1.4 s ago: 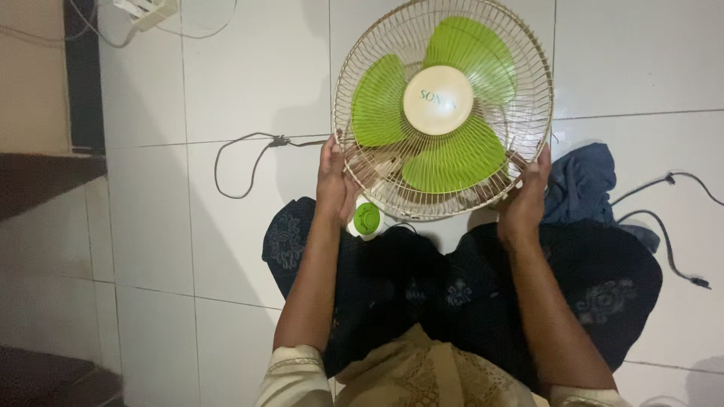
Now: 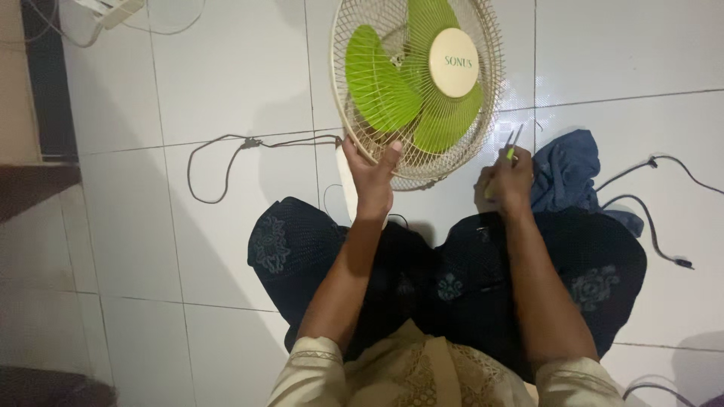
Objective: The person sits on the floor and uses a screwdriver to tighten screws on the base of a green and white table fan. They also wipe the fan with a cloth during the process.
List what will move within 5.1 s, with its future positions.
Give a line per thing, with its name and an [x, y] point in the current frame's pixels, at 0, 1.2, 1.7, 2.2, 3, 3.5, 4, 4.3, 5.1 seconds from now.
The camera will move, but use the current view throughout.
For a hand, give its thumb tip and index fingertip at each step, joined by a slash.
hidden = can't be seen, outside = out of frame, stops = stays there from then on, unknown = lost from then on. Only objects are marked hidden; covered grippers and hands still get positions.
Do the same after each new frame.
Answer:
green and white table fan: [409, 96] [422, 115] [449, 100] [443, 80] [443, 81] [443, 84] [443, 84] [445, 87] [448, 89]
green-handled screwdriver: [510, 154] [472, 231] [482, 183] [414, 176] hidden hidden hidden hidden hidden
left hand: [396, 145]/[362, 123] [422, 182]/[421, 170] [466, 169]/[476, 166] [483, 167]/[475, 164] [485, 167]/[472, 162] [488, 169]/[469, 160] [488, 171]/[471, 163] [484, 170]/[479, 166] [495, 168]/[473, 160]
right hand: [500, 156]/[505, 152] [460, 241]/[475, 222] [499, 206]/[490, 184] [409, 186]/[404, 166] [433, 187]/[411, 173] [438, 192]/[411, 179] [425, 195]/[407, 177] [421, 187]/[414, 174] [435, 190]/[410, 171]

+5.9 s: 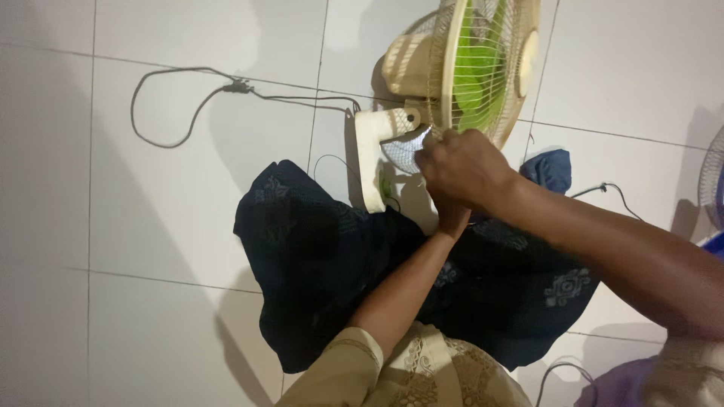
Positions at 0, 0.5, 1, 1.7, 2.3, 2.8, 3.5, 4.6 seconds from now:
green and white table fan: [452, 85] [452, 85] [451, 84] [453, 86] [449, 82] [445, 80] [477, 65] [469, 63]
green-handled screwdriver: hidden hidden hidden hidden hidden hidden [509, 179] [533, 202]
left hand: [476, 168]/[452, 152] [469, 171]/[447, 154] [474, 172]/[446, 155] [473, 171]/[447, 153] [474, 174]/[442, 151] [461, 176]/[436, 158] [428, 66]/[408, 48] outside
right hand: [430, 169]/[431, 162] [423, 169]/[425, 163] [427, 166]/[433, 163] [427, 170]/[415, 158] [430, 173]/[412, 164] [415, 179]/[427, 167] [510, 148]/[501, 153] [557, 117]/[531, 98]

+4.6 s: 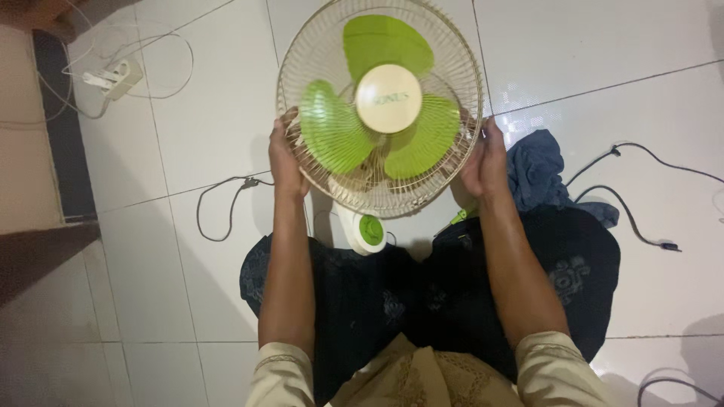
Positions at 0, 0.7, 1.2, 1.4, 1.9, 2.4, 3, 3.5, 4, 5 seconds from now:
green and white table fan: [380, 119] [375, 139] [371, 143] [372, 141] [385, 136] [377, 131] [353, 129] [347, 128] [346, 127] [336, 123]
left hand: [276, 121]/[299, 110] [274, 135]/[294, 123] [268, 139]/[286, 125] [273, 158]/[295, 147] [383, 198]/[371, 178] [381, 178]/[373, 162] [383, 178]/[373, 159] [385, 185]/[383, 174] [387, 186]/[381, 172] [385, 173]/[368, 171]
right hand: [493, 120]/[465, 113] [463, 134]/[476, 98] [453, 128]/[469, 93] [456, 124]/[469, 91] [470, 121]/[477, 89] [452, 130]/[475, 91] [391, 151]/[431, 86] [380, 165]/[427, 106] [344, 169]/[398, 103] [454, 195]/[460, 181]

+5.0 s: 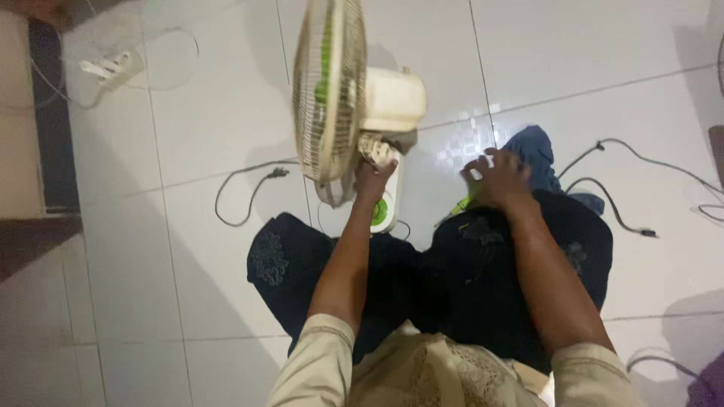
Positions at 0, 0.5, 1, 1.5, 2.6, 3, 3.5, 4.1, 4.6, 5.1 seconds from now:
green and white table fan: [353, 113] [343, 104] [352, 105] [346, 108] [357, 107] [353, 108] [346, 105] [334, 100] [312, 98] [322, 96]
green-handled screwdriver: [462, 205] [534, 128] [637, 183] [631, 238] [623, 242] stops
blue cloth: [534, 158] [534, 158] [534, 158] [534, 158] [534, 158] [534, 158] [511, 159] [480, 155] stops
left hand: [396, 162]/[378, 161] [393, 159]/[377, 161] [397, 162]/[383, 155] [393, 163]/[384, 152] [393, 150]/[373, 144] [386, 146]/[366, 142] [377, 150]/[369, 138] [374, 145]/[371, 129] [354, 129]/[360, 115] [370, 133]/[369, 118]
right hand: [464, 179]/[468, 169] [531, 139]/[544, 134] [636, 201]/[659, 186] [616, 250]/[644, 239] [616, 229]/[599, 218] [542, 215]/[552, 210] [488, 170]/[518, 134] [484, 143]/[505, 119] [484, 143]/[503, 113] [484, 143]/[506, 113]

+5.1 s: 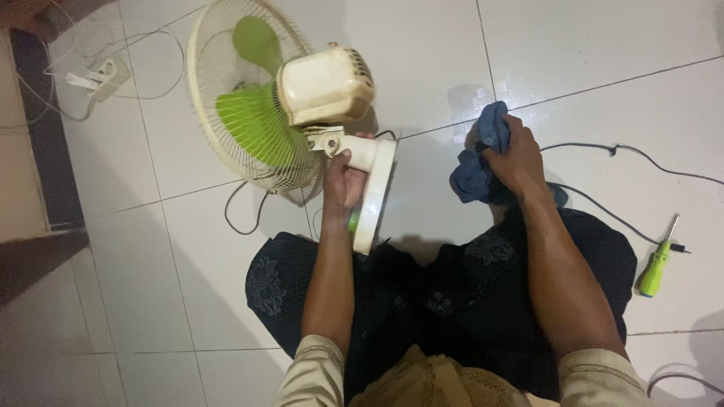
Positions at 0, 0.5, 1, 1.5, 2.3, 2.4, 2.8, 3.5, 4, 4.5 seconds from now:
green and white table fan: [294, 116] [321, 119] [352, 119] [338, 121] [335, 133] [333, 137] [323, 130] [335, 120] [331, 124] [329, 126]
green-handled screwdriver: [657, 263] [657, 263] [657, 263] [657, 263] [657, 263] [657, 263] [657, 263] [657, 263] [657, 263] [644, 250]
blue cloth: [482, 161] [444, 135] [392, 154] [422, 123] [487, 151] stops
left hand: [351, 153]/[350, 134] [372, 164]/[370, 144] [385, 170]/[376, 149] [382, 168]/[375, 145] [350, 163]/[379, 144] [340, 161]/[371, 144] [319, 146]/[354, 131] [336, 137]/[353, 139] [348, 179]/[348, 158] [338, 181]/[320, 135]
right hand: [483, 152]/[507, 115] [447, 161]/[441, 122] [396, 160]/[389, 136] [430, 113]/[425, 91] [393, 152]/[394, 143] [376, 145]/[380, 143] [360, 126]/[363, 104] [369, 166]/[376, 137] [372, 175]/[380, 142] [652, 238]/[664, 238]

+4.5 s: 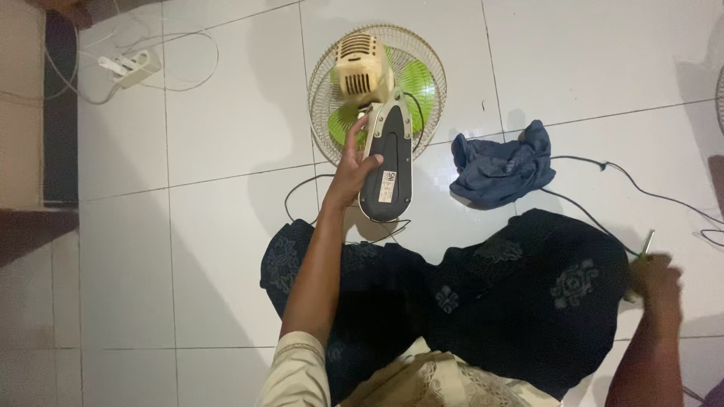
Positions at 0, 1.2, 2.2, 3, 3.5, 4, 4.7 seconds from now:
green and white table fan: [379, 113] [375, 101] stops
green-handled screwdriver: [643, 258] [450, 118] [441, 132] [435, 134] [421, 133] stops
left hand: [381, 161]/[367, 122] [375, 146]/[374, 106] [387, 136]/[381, 107] [397, 145]/[389, 110] stops
right hand: [649, 250]/[659, 252] [448, 130]/[456, 116] [440, 140]/[445, 131] [432, 153]/[457, 140] [427, 159]/[435, 141] [431, 157]/[436, 140] [438, 146]/[443, 133]

